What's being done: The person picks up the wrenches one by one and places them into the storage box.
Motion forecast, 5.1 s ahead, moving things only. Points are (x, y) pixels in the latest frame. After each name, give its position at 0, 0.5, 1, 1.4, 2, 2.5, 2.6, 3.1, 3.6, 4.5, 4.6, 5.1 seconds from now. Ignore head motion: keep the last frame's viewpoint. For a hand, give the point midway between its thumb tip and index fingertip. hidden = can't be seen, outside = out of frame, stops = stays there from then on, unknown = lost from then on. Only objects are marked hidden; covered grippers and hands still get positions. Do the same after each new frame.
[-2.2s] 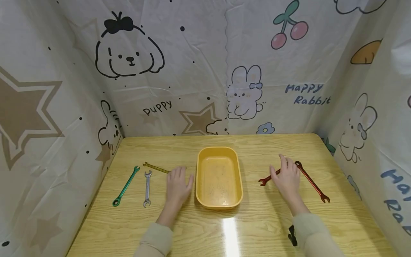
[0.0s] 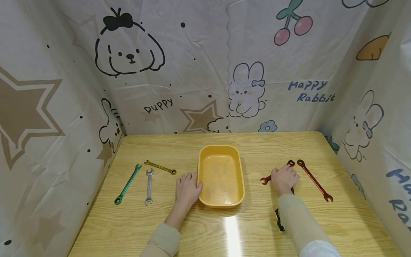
red combination wrench: (278, 172) (278, 172) (277, 172) (277, 172) (279, 172) (276, 171) (275, 170) (271, 167) (266, 163) (251, 158) (249, 158) (238, 162)
right hand: (280, 168) (279, 169) (278, 169) (278, 169) (277, 170) (276, 167) (275, 167) (270, 164) (265, 160) (251, 156) (248, 156) (237, 159)

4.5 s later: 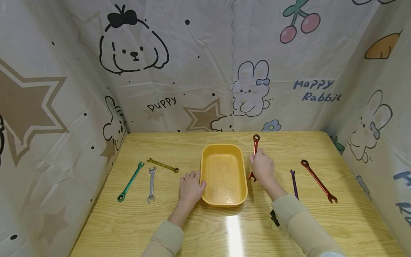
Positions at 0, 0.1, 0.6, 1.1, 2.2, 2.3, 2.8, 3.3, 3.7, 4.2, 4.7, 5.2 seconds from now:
red combination wrench: (254, 158) (252, 158) (241, 162) (230, 167) (221, 175) (220, 175) (217, 177) (214, 180) stops
right hand: (254, 156) (252, 156) (240, 159) (229, 163) (220, 170) (220, 171) (216, 173) (214, 174) (213, 175) (213, 174) (213, 173) (212, 169)

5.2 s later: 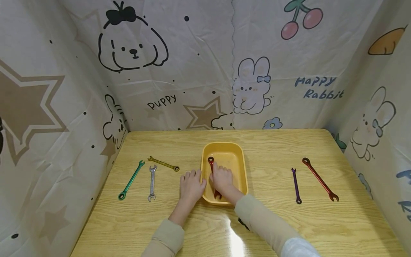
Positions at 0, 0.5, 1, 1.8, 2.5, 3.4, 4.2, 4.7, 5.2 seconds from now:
right hand: (213, 168) (215, 166) (219, 163) (236, 159) (257, 159) (284, 164) (294, 171) (295, 174) (294, 175)

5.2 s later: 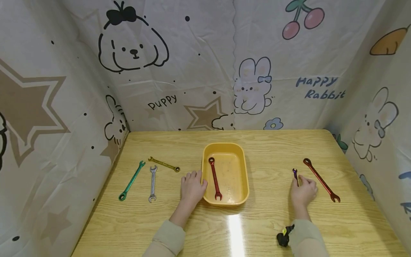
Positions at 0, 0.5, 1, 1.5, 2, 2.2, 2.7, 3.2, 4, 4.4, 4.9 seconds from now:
small purple wrench: (298, 186) (298, 186) (298, 186) (298, 185) (297, 183) (295, 181) (290, 178) (284, 173) (267, 165) (259, 163) (247, 163)
right hand: (295, 176) (294, 176) (293, 176) (294, 174) (293, 172) (291, 170) (288, 168) (280, 162) (263, 155) (254, 153) (242, 152)

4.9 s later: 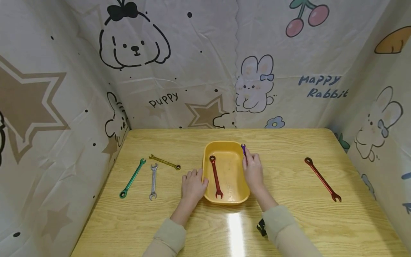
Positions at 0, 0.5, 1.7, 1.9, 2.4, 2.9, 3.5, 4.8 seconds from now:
small purple wrench: (249, 162) (240, 163) (229, 167) (229, 168) (227, 171) (226, 174) stops
right hand: (243, 151) (235, 152) (223, 157) (222, 158) (222, 161) (224, 165) stops

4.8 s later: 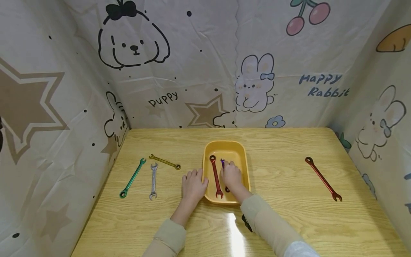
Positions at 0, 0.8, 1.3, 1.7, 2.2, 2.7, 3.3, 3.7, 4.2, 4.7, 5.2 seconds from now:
right hand: (222, 164) (227, 158) (237, 159) (247, 160) (259, 161) (272, 162) (286, 164) (294, 166) (305, 167) (311, 169) (313, 169)

